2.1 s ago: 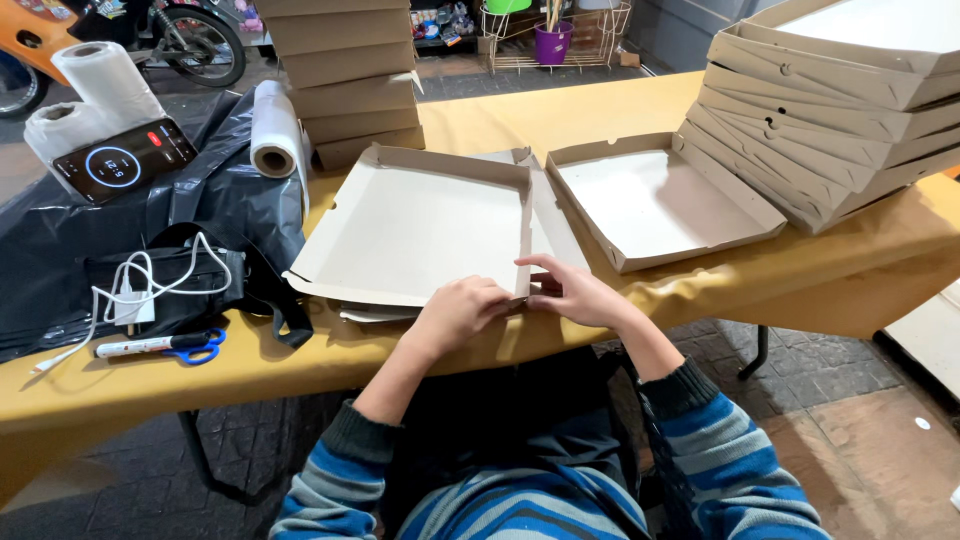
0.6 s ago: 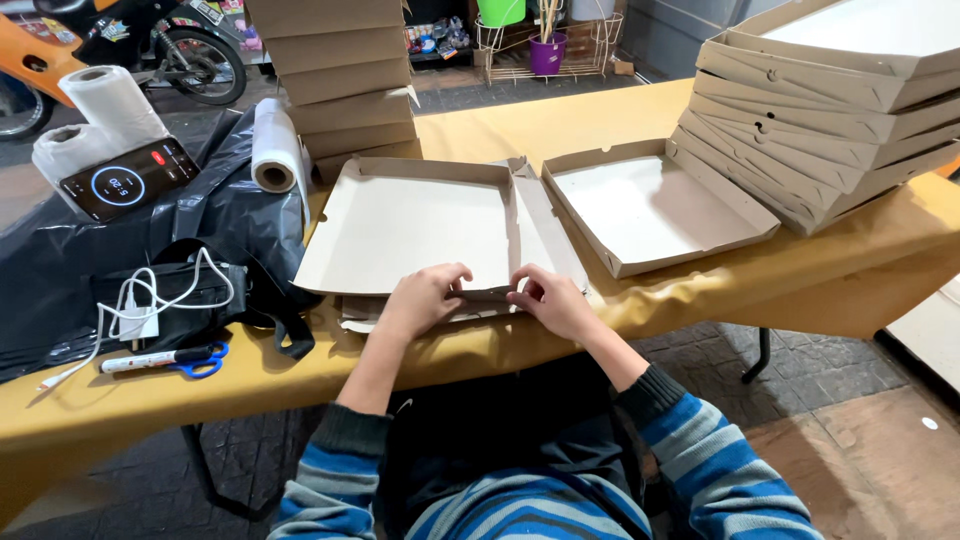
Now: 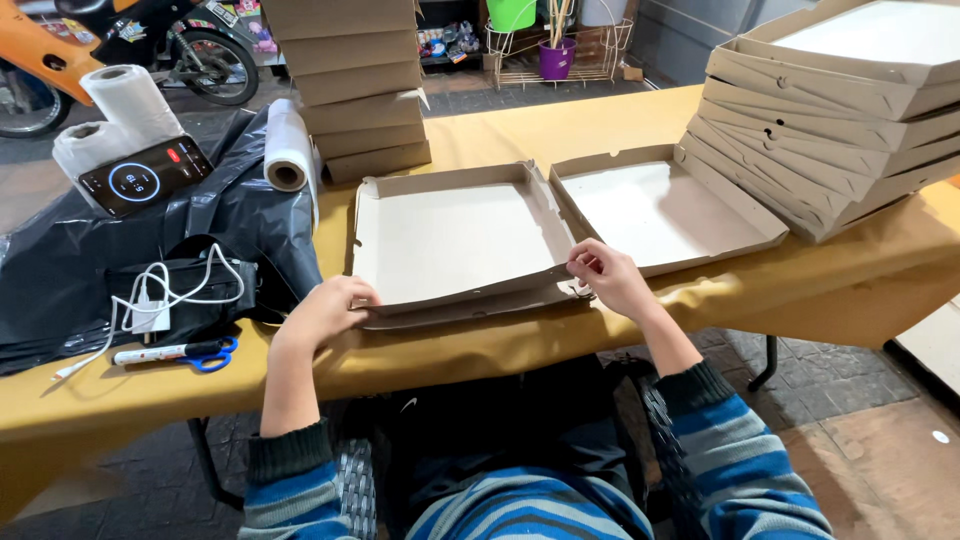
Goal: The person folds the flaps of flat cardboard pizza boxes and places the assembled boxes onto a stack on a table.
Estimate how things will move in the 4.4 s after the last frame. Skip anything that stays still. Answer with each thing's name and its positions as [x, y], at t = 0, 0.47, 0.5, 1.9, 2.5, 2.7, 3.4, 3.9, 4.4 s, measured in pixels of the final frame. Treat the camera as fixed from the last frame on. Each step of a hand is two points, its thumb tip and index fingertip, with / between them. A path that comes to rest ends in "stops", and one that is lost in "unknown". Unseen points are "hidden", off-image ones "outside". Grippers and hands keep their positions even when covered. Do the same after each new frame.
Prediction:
brown cardboard pizza box with white inside: [454, 243] [469, 234] [469, 234] [442, 230] [442, 228] [442, 228] [442, 228] [447, 231] [468, 239]
left hand: [368, 316]/[374, 310] [445, 335]/[449, 330] [451, 334]/[453, 330] [501, 305]/[513, 300] [491, 303]/[514, 286] [490, 301]/[513, 285] [500, 300]/[498, 298] [434, 300]/[438, 294] [379, 314]/[386, 311]
right hand: [570, 267]/[568, 260] [574, 266]/[581, 236] [572, 267]/[580, 235] [528, 307]/[525, 302] [509, 302]/[508, 280] [505, 301]/[506, 280] [507, 301]/[509, 288] [534, 280]/[538, 288] [569, 261]/[573, 274]

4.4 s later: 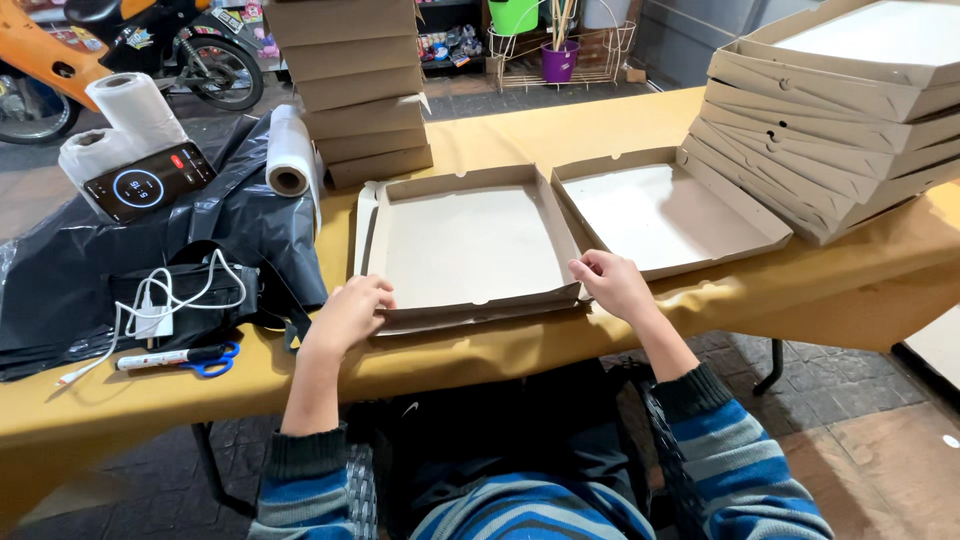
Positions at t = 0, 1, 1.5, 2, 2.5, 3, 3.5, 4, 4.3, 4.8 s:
brown cardboard pizza box with white inside: [470, 245] [461, 237] [458, 231] [457, 231] [457, 233] [459, 233] [458, 230] [457, 228] [458, 229] [472, 236]
left hand: [381, 320]/[388, 317] [485, 333]/[491, 330] [499, 317]/[505, 302] [501, 316]/[499, 311] [499, 318]/[498, 312] [501, 313]/[498, 308] [503, 305]/[508, 300] [502, 308]/[505, 303] [480, 305]/[480, 301] [395, 310]/[399, 304]
right hand: [571, 266]/[575, 279] [532, 291]/[533, 264] [508, 310]/[504, 292] [505, 317]/[503, 302] [508, 324]/[508, 319] [517, 320]/[519, 314] [513, 311]/[510, 293] [509, 306]/[505, 293] [518, 303]/[522, 308] [565, 266]/[571, 283]

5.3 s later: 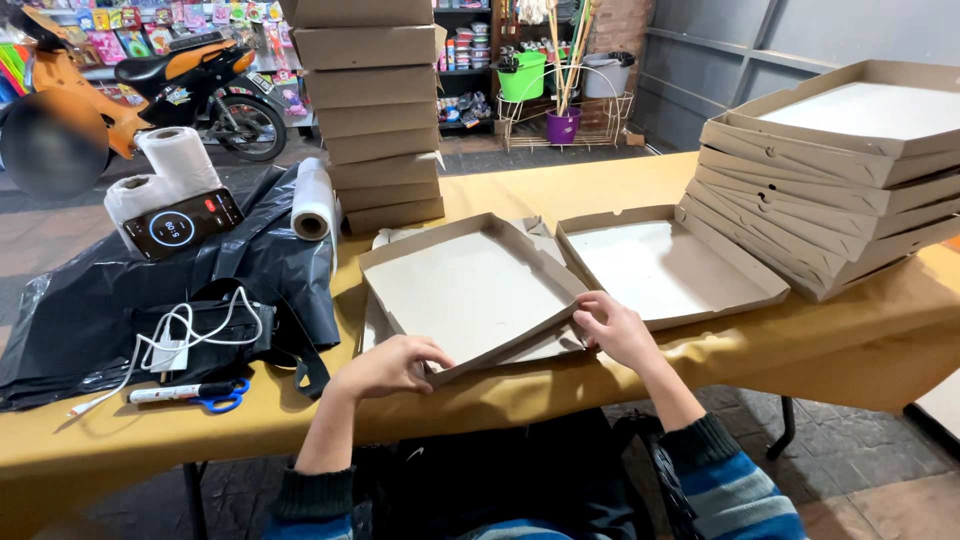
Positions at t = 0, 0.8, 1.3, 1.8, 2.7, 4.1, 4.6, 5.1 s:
brown cardboard pizza box with white inside: [470, 293] [480, 282] [584, 246] [701, 246] [663, 263] [664, 255] stops
left hand: [428, 393]/[448, 375] [438, 364]/[437, 347] [552, 348]/[548, 339] [654, 335]/[644, 318] [626, 317]/[621, 306] [639, 321]/[631, 296] stops
right hand: [574, 315]/[576, 302] [594, 283]/[593, 279] [722, 254]/[729, 254] [848, 258]/[880, 261] [752, 281]/[778, 266] [794, 262]/[819, 256] [788, 242]/[813, 236] [795, 234]/[815, 237]

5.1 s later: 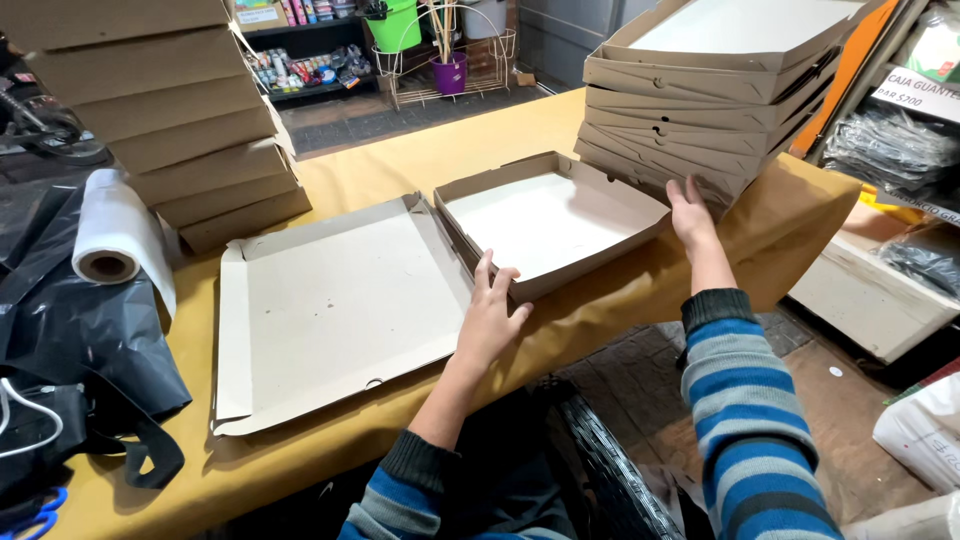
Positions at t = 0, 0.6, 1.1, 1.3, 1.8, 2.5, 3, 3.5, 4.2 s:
left hand: [530, 308]/[518, 277] [452, 335]/[446, 295] [375, 375]/[372, 355] [365, 376]/[366, 359] [353, 351]/[362, 346] [363, 375]/[364, 370] [367, 367]/[364, 364] [355, 370]/[364, 366] [348, 390]/[348, 372]
right hand: [673, 179]/[691, 177] [539, 222]/[536, 206] [443, 292]/[439, 284] [453, 295]/[451, 283] [495, 287]/[472, 289] [473, 332]/[466, 315] [471, 318]/[470, 314] [471, 317]/[469, 308] [461, 329]/[448, 332]

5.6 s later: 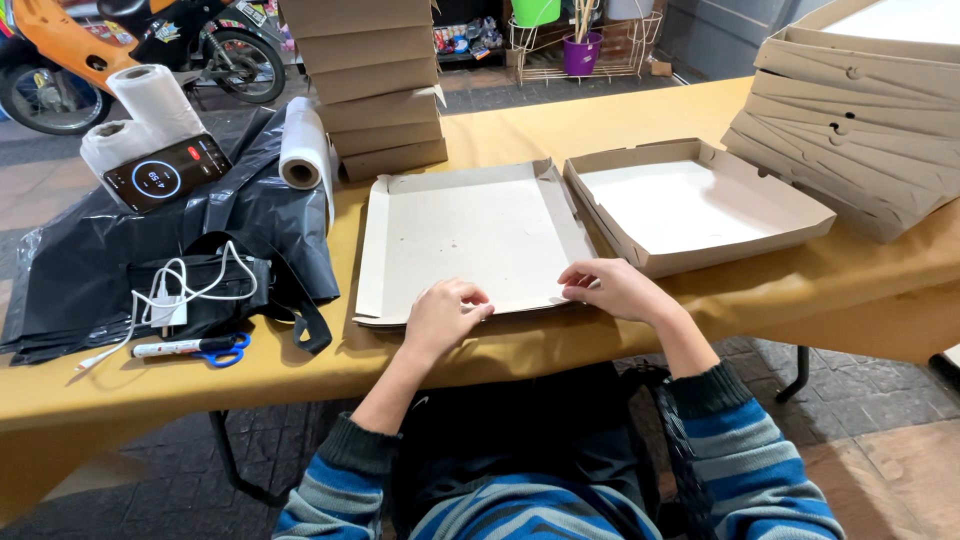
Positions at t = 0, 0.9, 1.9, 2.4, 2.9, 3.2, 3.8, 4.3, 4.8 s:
left hand: [491, 308]/[488, 303] [498, 313]/[489, 305] [492, 310]/[490, 307] [498, 315]/[491, 307] [504, 312]/[495, 303] [505, 293]/[502, 291] [496, 283]/[491, 283] [503, 291]/[496, 292] [505, 291]/[498, 291]
right hand: [566, 296]/[563, 287] [581, 304]/[569, 286] [582, 310]/[558, 294] [584, 307]/[562, 292] [578, 281]/[564, 279] [594, 264]/[576, 264] [602, 269]/[598, 262] [583, 277]/[581, 271] [578, 281]/[578, 277]

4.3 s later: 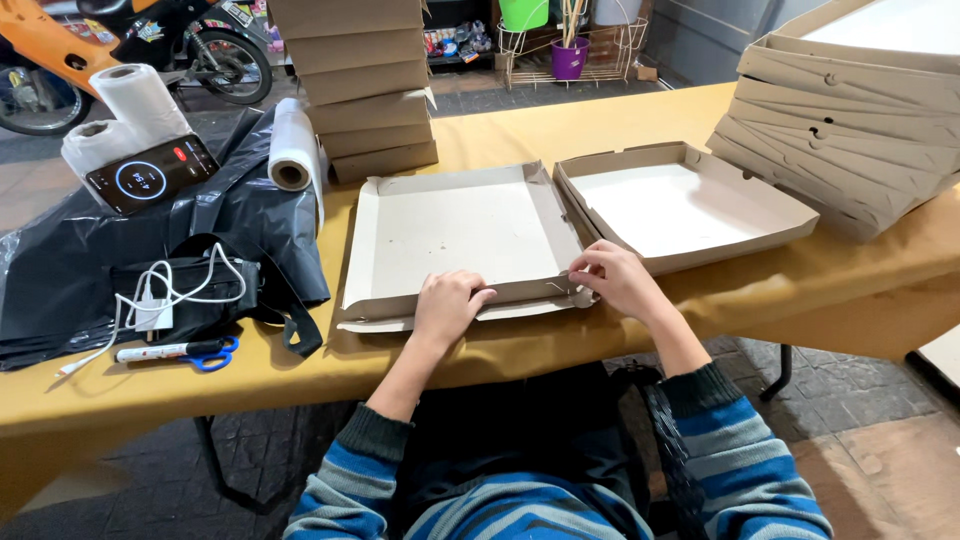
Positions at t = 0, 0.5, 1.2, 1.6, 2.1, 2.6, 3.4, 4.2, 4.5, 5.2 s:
brown cardboard pizza box with specked white inside: [458, 239] [455, 238] [456, 239] [457, 238] [463, 234] [455, 227] [470, 231] [467, 229] [468, 228] [478, 245]
left hand: [493, 292]/[486, 293] [495, 292]/[488, 292] [499, 294]/[494, 295] [479, 301]/[476, 297] [370, 315]/[377, 311] [417, 305]/[423, 302] [527, 316]/[530, 307] [505, 308]/[525, 301] [514, 301]/[522, 297] [385, 319]/[394, 314]
right hand: [573, 278]/[571, 272] [567, 282]/[568, 278] [559, 277]/[561, 259] [567, 273]/[569, 261] [574, 265]/[577, 267] [572, 263]/[578, 246] [559, 279]/[563, 254] [528, 302]/[523, 291] [537, 298]/[543, 307] [578, 283]/[582, 293]

